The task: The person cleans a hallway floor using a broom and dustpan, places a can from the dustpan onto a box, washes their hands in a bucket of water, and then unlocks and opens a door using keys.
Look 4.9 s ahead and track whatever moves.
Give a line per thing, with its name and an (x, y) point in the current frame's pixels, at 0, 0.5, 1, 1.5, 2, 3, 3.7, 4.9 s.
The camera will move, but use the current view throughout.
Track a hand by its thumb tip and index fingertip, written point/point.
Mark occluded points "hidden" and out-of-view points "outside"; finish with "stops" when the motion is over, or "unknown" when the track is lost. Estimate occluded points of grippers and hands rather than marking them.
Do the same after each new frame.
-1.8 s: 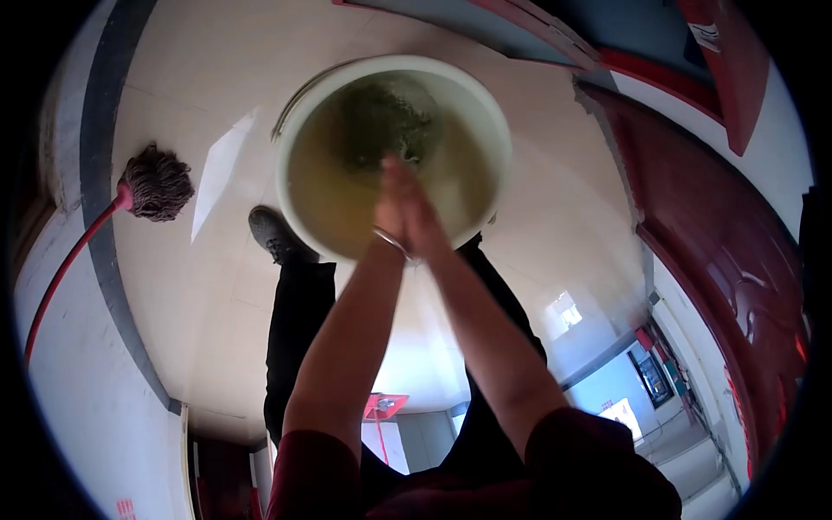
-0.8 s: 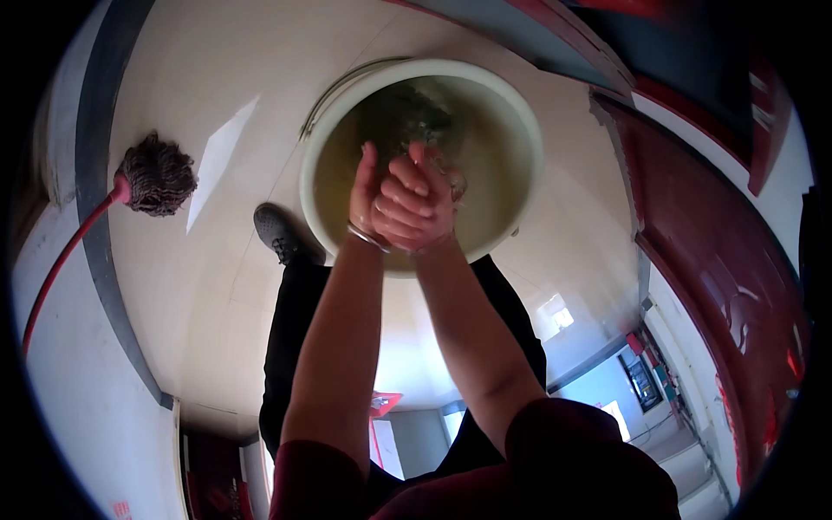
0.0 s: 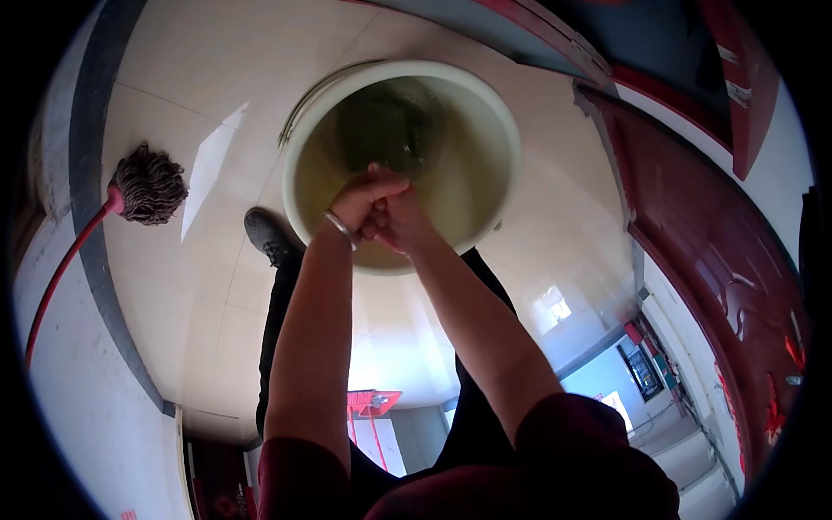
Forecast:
left hand: (398, 178)/(402, 196) (369, 191)/(359, 163) (411, 185)/(411, 158) (427, 219)/(431, 200) (394, 261)/(441, 179) outside (425, 300)/(467, 250) (193, 447)/(150, 372)
right hand: (380, 172)/(383, 197) (396, 124)/(387, 133) (393, 162)/(380, 154) (408, 211)/(399, 204) (542, 299)/(457, 254) unknown

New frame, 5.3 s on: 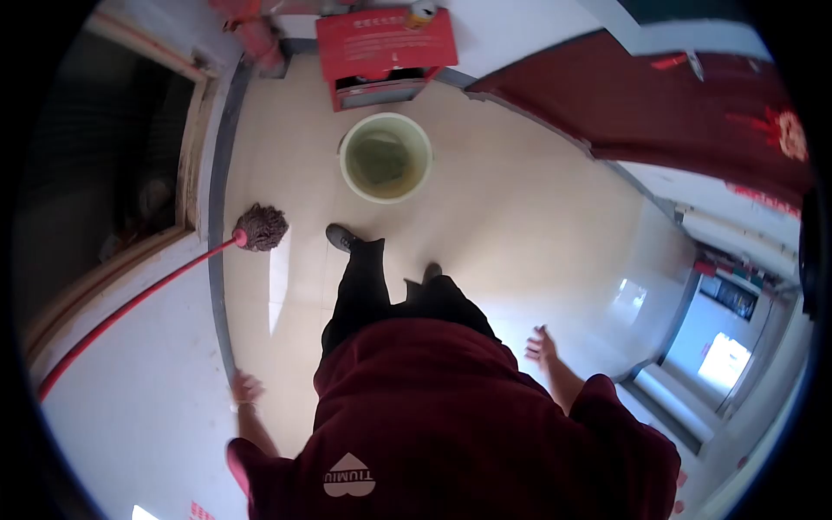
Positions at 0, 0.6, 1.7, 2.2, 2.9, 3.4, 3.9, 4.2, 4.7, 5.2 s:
left hand: (239, 368)/(246, 375) (324, 387)/(331, 394) (450, 229)/(440, 229) (572, 189)/(563, 185) (605, 215)/(594, 207) (628, 226)/(621, 218) (635, 258)/(635, 250) (637, 246)/(632, 243) (632, 234)/(628, 229) (658, 234)/(651, 232)
right hand: (542, 323)/(532, 327) (529, 399)/(517, 397) (549, 368)/(540, 367) (583, 335)/(575, 335) (657, 302)/(653, 298) (652, 281)/(655, 268) (648, 263)/(645, 256) (648, 252)/(648, 243) (654, 241)/(649, 237) (673, 239)/(671, 234)

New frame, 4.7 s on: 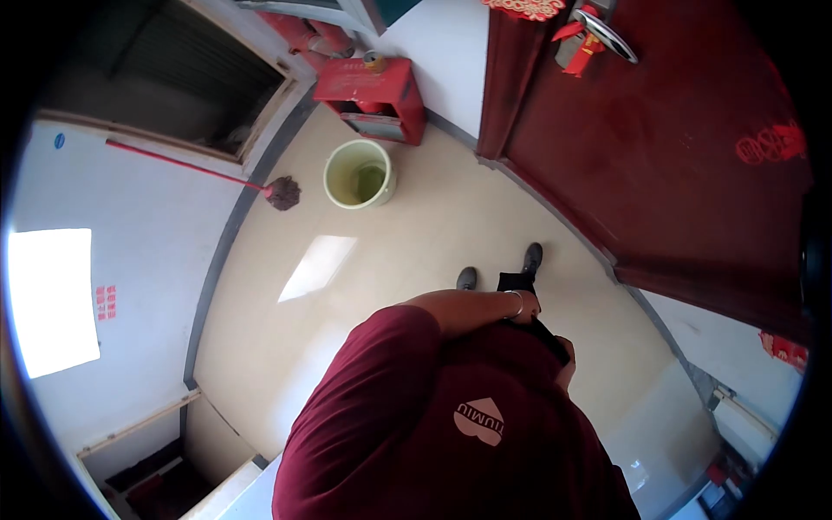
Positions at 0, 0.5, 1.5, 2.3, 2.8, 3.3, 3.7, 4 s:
bunch of keys with a blue-headed key: hidden hidden (594, 219) (549, 173) (567, 70) (566, 70) (563, 63) (559, 66)
left hand: (529, 324)/(532, 319) (544, 324)/(548, 325) (580, 236)/(585, 233) (548, 192)/(550, 188) (416, 322)/(411, 320) (412, 344)/(412, 340) (415, 327)/(414, 322) (415, 344)/(414, 342)
right hand: (558, 347)/(556, 340) (580, 351)/(581, 342) (615, 221)/(609, 212) (558, 156)/(550, 152) (567, 52)/(564, 54) (570, 49)/(570, 50) (572, 47)/(572, 49) (571, 42)/(573, 43)

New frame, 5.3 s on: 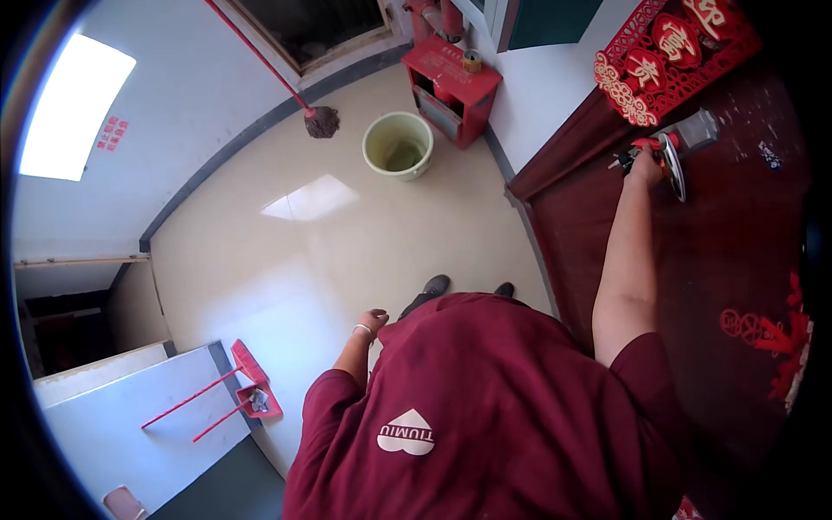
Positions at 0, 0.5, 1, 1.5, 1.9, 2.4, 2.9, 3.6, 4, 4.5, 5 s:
bunch of keys with a blue-headed key: (625, 159) (622, 158) (667, 151) (703, 159) (726, 186) (720, 182) (720, 190) (723, 172) (702, 137) (692, 136) (734, 167)
dark red door with a silver handle: (709, 266) (711, 278) (732, 287) (745, 267) (756, 283) (762, 262) (779, 236) (785, 196) (766, 187) (789, 160) (789, 160)
left hand: (387, 315)/(385, 312) (395, 309)/(393, 305) (490, 293)/(485, 289) (565, 240)/(559, 236) (634, 205)/(627, 202) (671, 156)/(665, 155) (764, 171)/(767, 181) (757, 179)/(756, 191) (748, 167)/(746, 175) unknown
right hand: (644, 140)/(646, 154) (652, 141)/(657, 144) (685, 140)/(681, 145) (717, 155)/(714, 157) (733, 186)/(730, 186) (727, 195)/(726, 194) (726, 203)/(729, 203) (727, 180)/(726, 179) (706, 147)/(703, 150) (696, 146)/(691, 145) (736, 170)/(734, 172)

